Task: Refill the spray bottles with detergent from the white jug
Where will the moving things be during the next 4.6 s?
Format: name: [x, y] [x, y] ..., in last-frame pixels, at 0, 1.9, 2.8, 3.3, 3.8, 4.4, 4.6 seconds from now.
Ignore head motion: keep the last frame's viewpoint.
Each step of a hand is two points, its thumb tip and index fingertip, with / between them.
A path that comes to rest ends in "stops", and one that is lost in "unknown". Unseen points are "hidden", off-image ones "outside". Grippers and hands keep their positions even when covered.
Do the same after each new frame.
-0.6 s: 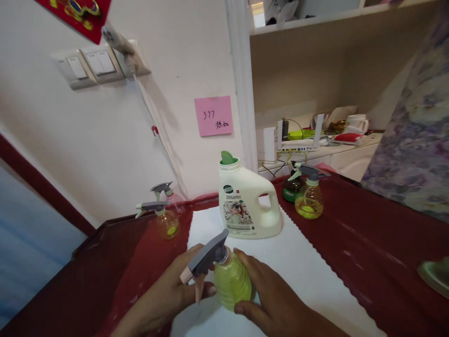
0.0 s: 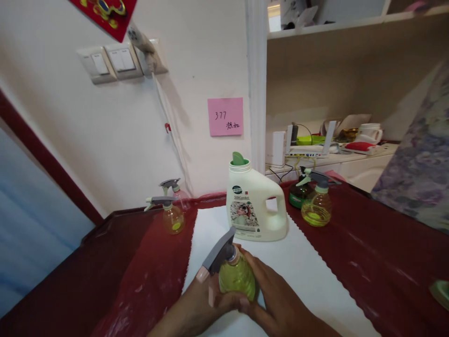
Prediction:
yellow ribbed spray bottle: [236, 279] [232, 284] [238, 283] [235, 285] [233, 293] stops
gray spray head with pink trigger: [220, 252] [225, 276] [233, 255] stops
left hand: [255, 302]/[247, 249] [255, 315]/[244, 261] [254, 315]/[243, 260] [253, 311]/[243, 263] [243, 288]/[245, 264] [243, 287]/[242, 262] [243, 287]/[241, 259]
right hand: [246, 304]/[240, 251] [214, 255]/[221, 256] [242, 247]/[231, 264] [231, 250]/[230, 269] [236, 252]/[228, 271] [234, 246]/[223, 244] [236, 248]/[226, 247]

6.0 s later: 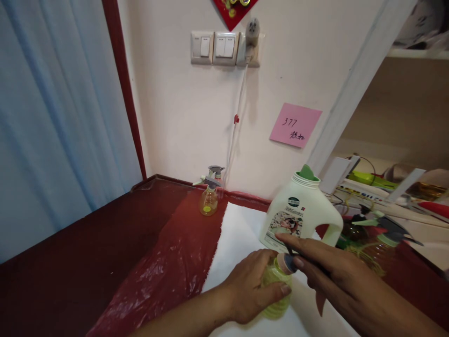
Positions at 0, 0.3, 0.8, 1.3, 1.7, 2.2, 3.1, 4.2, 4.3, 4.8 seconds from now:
gray spray head with pink trigger: [297, 261] [297, 262] [300, 262] [302, 263] [302, 262] [305, 269] [307, 274] [304, 269] [303, 270] [291, 270]
right hand: [297, 258]/[276, 240] [293, 259]/[274, 238] [293, 264]/[276, 236] [295, 263]/[279, 234] [303, 263]/[279, 241] [300, 280]/[276, 251] [300, 288]/[278, 253] [306, 282]/[282, 244] [317, 282]/[290, 247] [302, 270]/[279, 257]

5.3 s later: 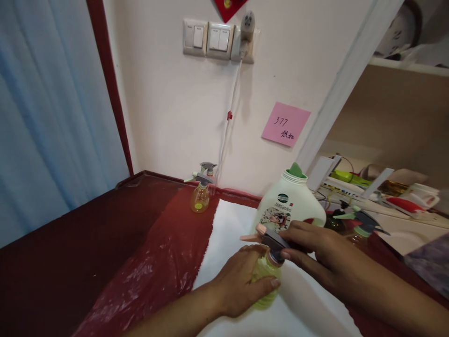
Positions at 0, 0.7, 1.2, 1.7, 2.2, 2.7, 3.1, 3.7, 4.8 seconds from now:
left hand: [280, 284]/[276, 262] [291, 270]/[279, 235] [291, 273]/[279, 238] [284, 260]/[289, 245] [289, 266]/[280, 244] [291, 271]/[277, 240] [284, 262]/[287, 248] [284, 261]/[284, 249] [286, 267]/[282, 241]
right hand: [281, 246]/[278, 256] [281, 246]/[272, 249] [283, 246]/[275, 251] [284, 247]/[276, 250] [283, 246]/[280, 254] [283, 247]/[281, 255] [282, 245]/[272, 245] [283, 245]/[279, 251] [282, 245]/[275, 248]

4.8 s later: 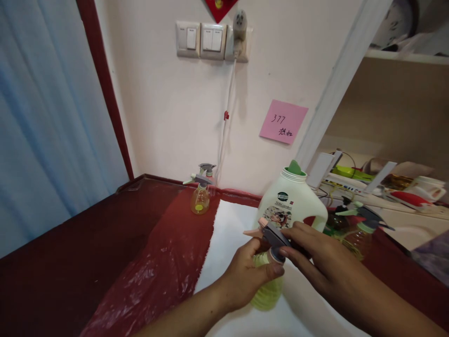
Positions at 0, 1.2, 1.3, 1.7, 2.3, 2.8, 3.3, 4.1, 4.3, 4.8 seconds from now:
left hand: [288, 268]/[283, 241] [284, 261]/[286, 245] [284, 262]/[286, 245] [287, 267]/[285, 245] [288, 276]/[285, 249] [288, 275]/[285, 250] [287, 275]/[287, 249] [288, 274]/[287, 248] [288, 270]/[290, 251] [288, 264]/[287, 243]
right hand: [283, 245]/[276, 248] [284, 246]/[273, 244] [284, 246]/[274, 245] [284, 247]/[276, 248] [285, 248]/[280, 252] [284, 248]/[273, 245] [284, 248]/[279, 254] [283, 255]/[264, 238] [284, 273]/[276, 235] [265, 308]/[261, 246]

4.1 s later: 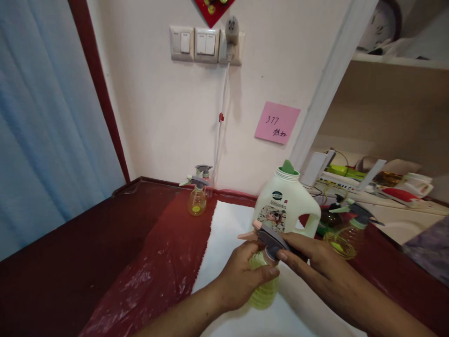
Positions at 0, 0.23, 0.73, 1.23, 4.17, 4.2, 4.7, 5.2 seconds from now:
yellow ribbed spray bottle: [262, 282] [262, 281] [266, 275] hidden [378, 271] stops
gray spray head with pink trigger: [271, 240] [273, 240] [273, 237] hidden [404, 239] stops
clear yellow spray bottle: [197, 203] [197, 203] [197, 203] [197, 203] [197, 201] [197, 201] [213, 221] [251, 269]
gray spray head with pale green trigger: [197, 182] [197, 182] [197, 182] [197, 182] [194, 181] [194, 181] [203, 195] [226, 228]
left hand: [282, 271]/[281, 246] [282, 267]/[284, 248] [282, 261]/[281, 241] [280, 265]/[271, 237] [199, 205]/[186, 189] [200, 205]/[187, 189] unknown
right hand: [276, 252]/[259, 237] [278, 270]/[271, 233] [261, 305]/[256, 245] unknown

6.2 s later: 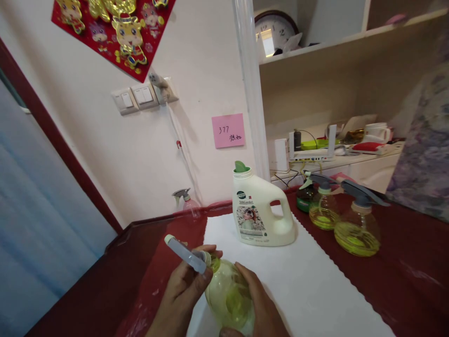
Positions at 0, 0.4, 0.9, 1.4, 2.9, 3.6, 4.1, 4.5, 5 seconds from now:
clear yellow spray bottle: [229, 294] [228, 292] [228, 295] [227, 295] [224, 297] [227, 296] [227, 300] [224, 305] [225, 307]
gray spray head with pale green trigger: [188, 256] [181, 247] [151, 243] [148, 243] [174, 242] [166, 243] [110, 244] [138, 257] [156, 266]
left hand: [211, 265]/[212, 250] [199, 257]/[203, 244] [171, 246]/[176, 233] [169, 247]/[174, 234] [191, 253]/[195, 243] [185, 253]/[192, 242] [125, 240]/[142, 231] unknown
right hand: [230, 334]/[234, 266] [232, 335]/[233, 265] [232, 336]/[233, 265] outside/[232, 268] outside/[230, 266] outside/[233, 268] outside/[232, 270] outside/[229, 275] outside/[228, 276]

